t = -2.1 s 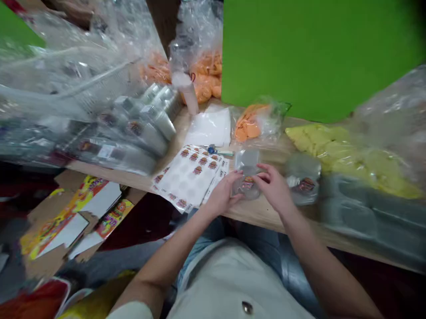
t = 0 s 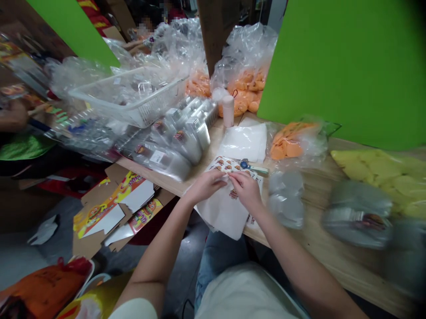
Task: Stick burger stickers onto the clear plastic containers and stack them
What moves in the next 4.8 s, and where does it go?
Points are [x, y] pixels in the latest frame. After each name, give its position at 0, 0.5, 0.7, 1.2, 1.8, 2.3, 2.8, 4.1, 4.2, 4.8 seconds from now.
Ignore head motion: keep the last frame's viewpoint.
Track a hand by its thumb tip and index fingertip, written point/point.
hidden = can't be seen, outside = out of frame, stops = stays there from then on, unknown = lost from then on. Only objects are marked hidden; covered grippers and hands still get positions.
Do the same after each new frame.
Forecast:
clear plastic clamshell container: [286, 198] [286, 198] [286, 198] [292, 197] [289, 196] [290, 187] [296, 191] [357, 209] [364, 209] [362, 213]
burger sticker: [227, 177] [245, 179] [266, 200] [288, 205] [286, 205] [294, 198] [303, 206] [365, 219] [361, 215] [376, 222]
partly used burger sticker sheet: [223, 204] [215, 188] [215, 188] [215, 188] [215, 188] [215, 188] [215, 188] [215, 188] [215, 188] [222, 189]
left hand: [227, 184]/[231, 181] [242, 180]/[242, 177] [278, 203]/[265, 187] [292, 223]/[290, 190] [285, 220]/[294, 208] [267, 194]/[266, 191] [308, 214]/[301, 209] [294, 186]/[289, 196] [293, 188]/[285, 196] [223, 198]/[223, 185]
right hand: [231, 177]/[227, 175] [271, 195]/[269, 190] [279, 223]/[289, 200] [306, 202]/[306, 191] [299, 204]/[299, 190] [294, 209]/[304, 182] [303, 226]/[330, 196] [371, 229]/[377, 205] [353, 210]/[351, 187] [281, 190]/[285, 171]

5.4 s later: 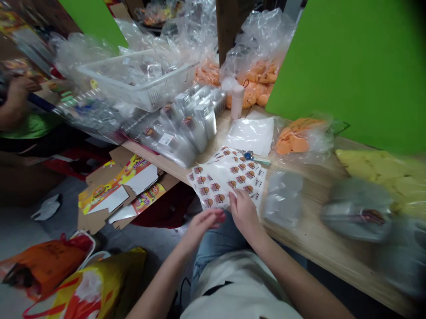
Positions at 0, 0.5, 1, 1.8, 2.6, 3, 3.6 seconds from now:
burger sticker: hidden hidden [234, 191] [239, 178] [294, 205] stops
partly used burger sticker sheet: [226, 179] [223, 180] [215, 180] [218, 175] [222, 182] hidden hidden
left hand: [216, 214]/[222, 212] [221, 192]/[216, 185] [220, 186]/[216, 182] [218, 183]/[216, 178] [288, 221]/[287, 188] unknown
right hand: [232, 199]/[227, 191] [228, 194]/[228, 188] [228, 189]/[229, 186] [245, 183]/[243, 179] [303, 202]/[303, 192] [301, 202]/[307, 191] [305, 201]/[307, 192]

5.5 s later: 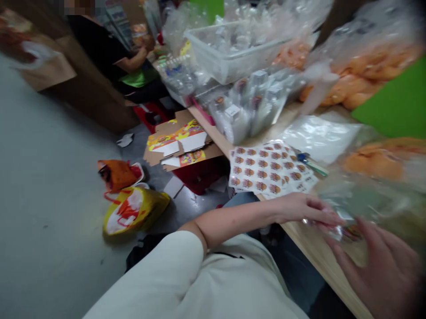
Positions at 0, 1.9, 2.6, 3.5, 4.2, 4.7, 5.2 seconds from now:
clear plastic clamshell container: [353, 206] hidden outside outside hidden hidden hidden
burger sticker: [351, 229] hidden outside hidden hidden hidden hidden
red plastic stool: hidden hidden [222, 225] [211, 268] [198, 272] hidden hidden
left hand: [339, 221]/[337, 223] [240, 166]/[230, 155] [227, 221]/[223, 218] [241, 258]/[230, 239] [204, 282]/[196, 281] unknown
right hand: [326, 239]/[353, 218] [282, 214]/[294, 201] [291, 239]/[274, 227] [288, 240]/[277, 230] [291, 242]/[281, 233] unknown

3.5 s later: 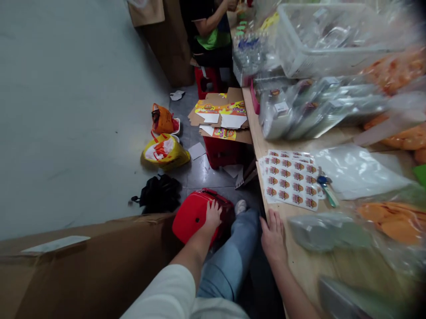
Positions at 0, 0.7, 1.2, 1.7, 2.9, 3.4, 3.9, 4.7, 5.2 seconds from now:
red plastic stool: [198, 217] [189, 213] hidden hidden [176, 189] stops
left hand: [223, 221]/[222, 206] [192, 217]/[188, 214] unknown

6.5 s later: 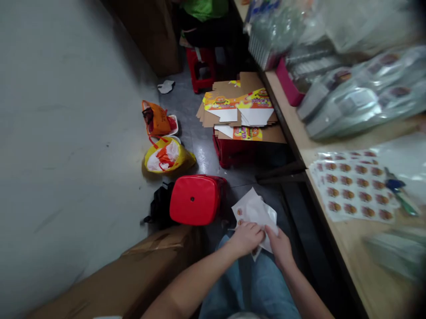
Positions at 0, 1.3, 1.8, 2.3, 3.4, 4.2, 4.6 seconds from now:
partly used burger sticker sheet: [250, 213] [374, 287] outside [358, 189] hidden [366, 186] [354, 182]
white sticker backing sheet: [258, 217] [413, 286] outside outside hidden outside outside
red plastic stool: [195, 200] [215, 215] hidden hidden hidden hidden hidden
small blue and green tool: [401, 193] [401, 193] [401, 193] hidden outside [407, 164] [387, 178]
left hand: [262, 241]/[264, 235] [240, 226]/[225, 222] unknown
right hand: [266, 225]/[266, 226] outside outside [403, 178]/[391, 176] outside [385, 191]/[378, 179] [342, 202]/[344, 193]

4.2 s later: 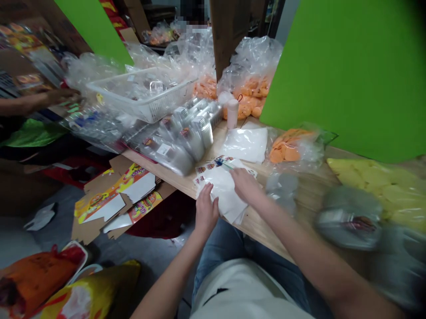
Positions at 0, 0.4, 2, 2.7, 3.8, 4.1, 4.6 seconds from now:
partly used burger sticker sheet: [225, 191] [223, 190] [216, 229] [224, 232] [245, 227] [227, 235] [228, 248]
small blue and green tool: [224, 164] [225, 180] stops
burger sticker: hidden hidden [246, 201] [253, 218] [205, 221] hidden hidden
left hand: [216, 198]/[211, 185] [204, 197]/[204, 189] unknown
right hand: [236, 183]/[229, 177] [232, 208]/[229, 200] [243, 252]/[233, 245] [258, 221]/[255, 211] [213, 263]/[210, 236] [259, 224]/[258, 216] [258, 225]/[253, 224]

